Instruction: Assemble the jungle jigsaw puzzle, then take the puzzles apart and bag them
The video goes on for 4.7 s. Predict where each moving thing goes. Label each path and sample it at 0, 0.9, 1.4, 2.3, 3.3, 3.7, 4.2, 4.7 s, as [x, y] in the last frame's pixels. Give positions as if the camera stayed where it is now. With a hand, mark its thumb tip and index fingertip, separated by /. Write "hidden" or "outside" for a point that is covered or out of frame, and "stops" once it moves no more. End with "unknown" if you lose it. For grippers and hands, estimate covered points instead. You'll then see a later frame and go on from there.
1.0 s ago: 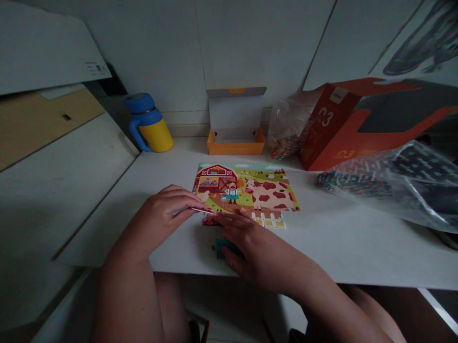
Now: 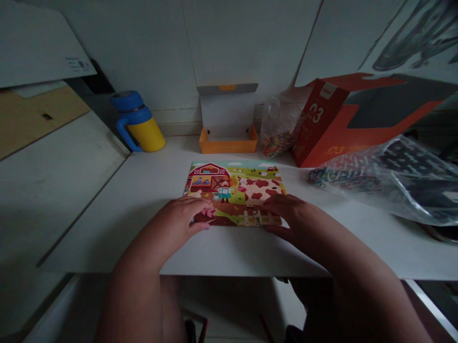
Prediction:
pink pig puzzle pieces: [204, 214] hidden hidden hidden hidden [183, 191] [189, 199] [191, 202]
fence puzzle pieces: [265, 217] [257, 208] [251, 214] [235, 214] [241, 201] [281, 183] [281, 197] [285, 198]
left hand: [206, 225]/[212, 210] [207, 211]/[221, 205] [212, 214]/[225, 209] [221, 227]/[232, 213] [217, 208]/[228, 200] [177, 194]/[190, 191] [185, 206]/[198, 196] [186, 198]/[178, 199]
right hand: [270, 222]/[259, 210] [269, 212]/[260, 201] [269, 209]/[250, 206] [247, 224]/[236, 210] [254, 210]/[241, 200] [293, 191]/[282, 182] [289, 207]/[278, 194] [281, 201]/[285, 191]

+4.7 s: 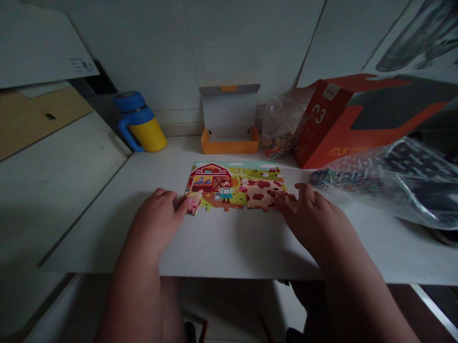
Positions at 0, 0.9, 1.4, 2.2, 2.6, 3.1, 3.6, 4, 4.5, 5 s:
pink pig puzzle pieces: [192, 203] [191, 196] [193, 195] [197, 194] [225, 210] hidden hidden hidden hidden hidden
fence puzzle pieces: [288, 199] [281, 190] [282, 190] [282, 189] [237, 195] [221, 194] [158, 198] [150, 198] stops
left hand: [187, 199]/[179, 199] [200, 198]/[189, 191] [200, 198]/[195, 199] [205, 193]/[199, 197] [224, 193]/[229, 195] [220, 187]/[220, 188] [158, 189]/[153, 202] [196, 198]/[193, 186] [211, 213]/[211, 193] [203, 203]/[200, 191]
right hand: [283, 203]/[286, 192] [275, 193]/[285, 182] [277, 192]/[286, 183] [280, 187]/[277, 182] [243, 195]/[243, 186] [240, 205]/[237, 180] [287, 191]/[291, 183] [268, 206]/[267, 192] [274, 201]/[271, 193] [281, 197]/[279, 187]

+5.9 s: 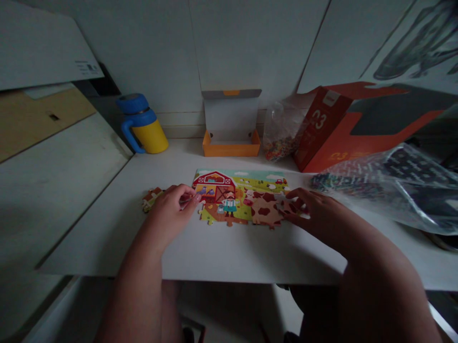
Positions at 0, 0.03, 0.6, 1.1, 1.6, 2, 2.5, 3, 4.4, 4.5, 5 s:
farm jigsaw puzzle: [240, 197] [240, 197] [240, 198] [240, 197] [240, 198] [240, 198] [240, 198] [240, 196] [242, 188] stops
barn window puzzle piece: [200, 191] [201, 191] [200, 192] [202, 189] [203, 190] [210, 206] [207, 212] [207, 212] [212, 205] [214, 206] [218, 202]
cow-spotted puzzle pieces: [285, 205] [285, 205] [286, 207] [287, 207] [286, 207] [284, 206] [277, 213] [268, 212] [270, 204] [270, 204] [265, 194]
left hand: [199, 195]/[197, 197] [197, 194]/[195, 196] [192, 192]/[187, 207] [196, 195]/[190, 196] [196, 194]/[196, 190] [209, 207]/[210, 207] [216, 225]/[214, 209] [204, 221]/[214, 205] [211, 213]/[220, 204] [212, 215]/[221, 204] [213, 209]/[218, 201]
right hand: [287, 212]/[287, 200] [287, 213]/[287, 201] [286, 213]/[298, 212] [286, 214]/[300, 214] [288, 213]/[296, 211] [286, 213]/[291, 205] [280, 207]/[278, 207] [273, 228]/[258, 213] [278, 216]/[268, 205] [278, 213]/[267, 201] [275, 203]/[267, 192]

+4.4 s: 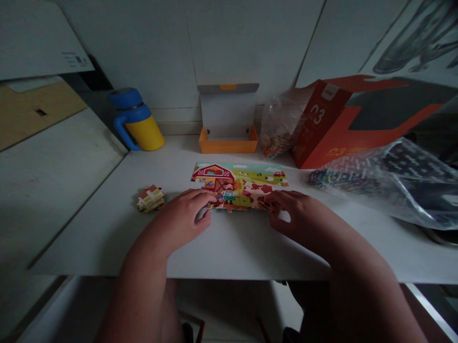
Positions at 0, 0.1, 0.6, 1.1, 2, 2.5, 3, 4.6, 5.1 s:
farm jigsaw puzzle: [239, 185] [239, 186] [239, 185] [240, 182] [240, 181] [240, 180] [241, 180] [245, 175] [244, 175]
cow-spotted puzzle pieces: [267, 201] [268, 201] [262, 191] [262, 192] [252, 194] [252, 195] [250, 193] stops
left hand: [207, 211]/[216, 201] [208, 213]/[218, 201] [210, 207]/[215, 198] [209, 208]/[216, 199] [203, 201]/[216, 190] [202, 201]/[218, 183] [209, 205]/[220, 194] [225, 209]/[236, 199] [229, 203]/[234, 199]
right hand: [275, 213]/[265, 202] [275, 210]/[265, 198] [272, 200]/[264, 189] [272, 199]/[264, 190] [254, 206]/[249, 194] [251, 206]/[245, 194] [252, 204]/[247, 195] stops

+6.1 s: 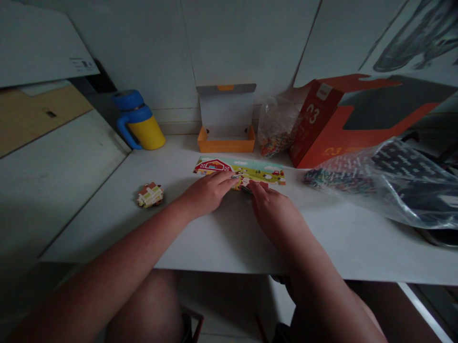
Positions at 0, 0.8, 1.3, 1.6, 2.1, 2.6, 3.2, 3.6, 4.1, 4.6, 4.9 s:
cow-spotted puzzle pieces: [244, 184] [247, 186] [243, 186] [234, 190] [238, 190] [243, 189] [255, 184] [245, 193] [258, 191] [263, 191] [267, 191]
left hand: [224, 187]/[238, 181] [225, 188]/[239, 186] [233, 197]/[238, 181] [236, 199]/[231, 184] [239, 208]/[242, 179] [233, 190]/[234, 182] [232, 196]/[239, 195] [236, 195]/[239, 197] [207, 168]/[205, 162] [208, 168]/[209, 163] [202, 170]/[204, 169]
right hand: [257, 198]/[248, 187] [259, 195]/[254, 186] [257, 188]/[252, 181] [245, 197]/[238, 189] [244, 201]/[239, 193] [247, 198]/[243, 188] [257, 189]/[256, 182] [241, 202]/[238, 195] [258, 194]/[260, 187] [264, 192]/[267, 186] [267, 191]/[268, 191]

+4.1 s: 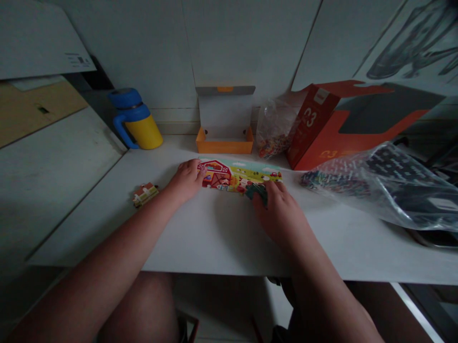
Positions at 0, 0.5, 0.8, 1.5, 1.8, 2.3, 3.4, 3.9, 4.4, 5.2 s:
farm jigsaw puzzle: [237, 175] [236, 177] [235, 180] [225, 200] [215, 198] [215, 198] [215, 198] [215, 198] [215, 198] [226, 200]
cow-spotted puzzle pieces: [256, 192] [261, 193] [265, 192] [259, 192] [241, 195] [260, 191] [168, 180] [145, 192] [139, 187] [139, 187]
left hand: [205, 169]/[203, 163] [206, 169]/[207, 164] [201, 170]/[203, 170] [205, 177]/[203, 172] [245, 196]/[241, 184] [225, 194]/[226, 185] [167, 175]/[163, 170] [140, 187]/[137, 185] [173, 184]/[173, 199] [185, 187]/[179, 189]
right hand: [257, 195]/[259, 189] [262, 193]/[265, 188] [265, 193]/[267, 193] [259, 197]/[260, 193] [242, 205]/[236, 202] [261, 195]/[259, 191] [240, 207]/[232, 191] [247, 200]/[241, 186] [291, 196]/[289, 201] [273, 192]/[283, 201]

